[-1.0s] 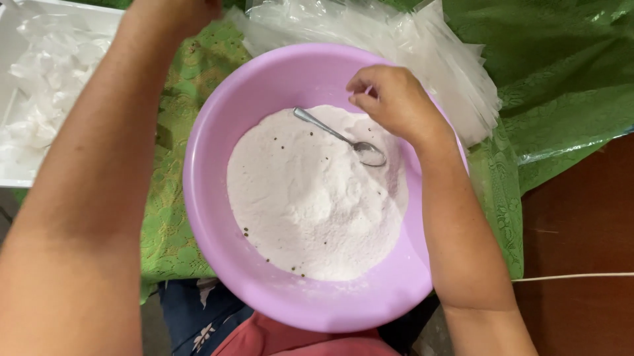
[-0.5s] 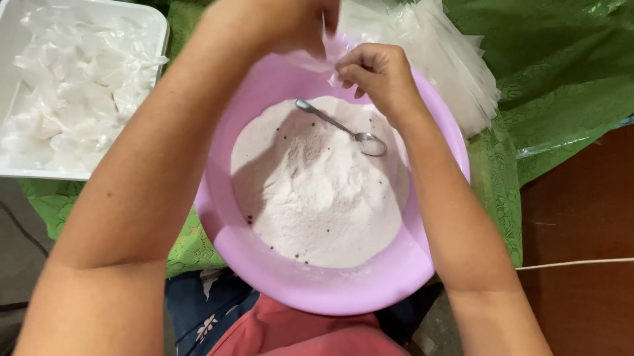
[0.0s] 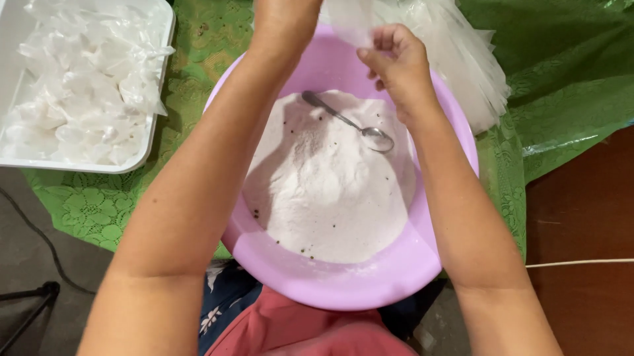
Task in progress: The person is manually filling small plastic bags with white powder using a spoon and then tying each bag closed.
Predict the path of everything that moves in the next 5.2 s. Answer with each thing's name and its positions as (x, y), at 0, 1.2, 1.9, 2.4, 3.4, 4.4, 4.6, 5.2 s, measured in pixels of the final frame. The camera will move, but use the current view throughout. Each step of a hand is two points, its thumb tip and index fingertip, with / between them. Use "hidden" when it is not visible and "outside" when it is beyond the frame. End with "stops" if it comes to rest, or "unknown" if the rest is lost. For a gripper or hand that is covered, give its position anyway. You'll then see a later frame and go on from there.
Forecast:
metal spoon: (348, 122) (370, 87) (459, 39) (463, 31) (384, 174) stops
small clear plastic bag: (349, 22) (337, 28) (349, 57) (362, 64) (363, 40) (413, 29) (411, 40) (355, 67)
left hand: (357, 18)/(356, 9) (352, 50)/(338, 24) (345, 74)/(355, 52) (355, 84)/(366, 60) (374, 62)/(373, 39) (392, 70)/(378, 75) (387, 55)/(370, 65) (363, 16)/(355, 34)
right hand: (358, 55)/(366, 42) (375, 55)/(369, 65) (491, 7)/(479, 10) outside/(491, 7) (376, 47)/(379, 42) (395, 20)/(385, 36) outside/(442, 29) (333, 80)/(332, 56)

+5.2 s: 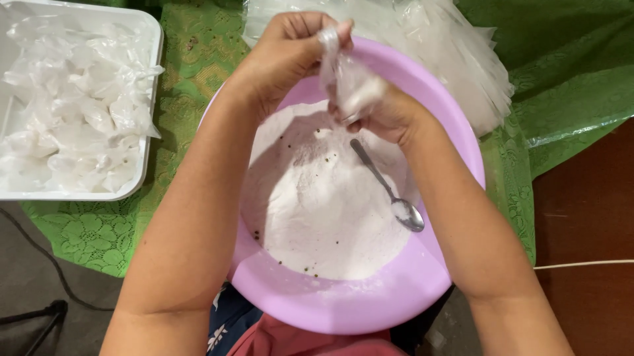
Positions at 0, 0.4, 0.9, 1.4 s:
small clear plastic bag: (349, 79) (341, 58) (361, 55) (369, 51)
left hand: (354, 27)/(346, 46) (353, 37)/(346, 26) (362, 41)/(354, 64) (371, 60)/(365, 53)
right hand: (327, 93)/(325, 66) (358, 53)/(358, 50) (377, 45)/(373, 51) (389, 41)/(389, 40)

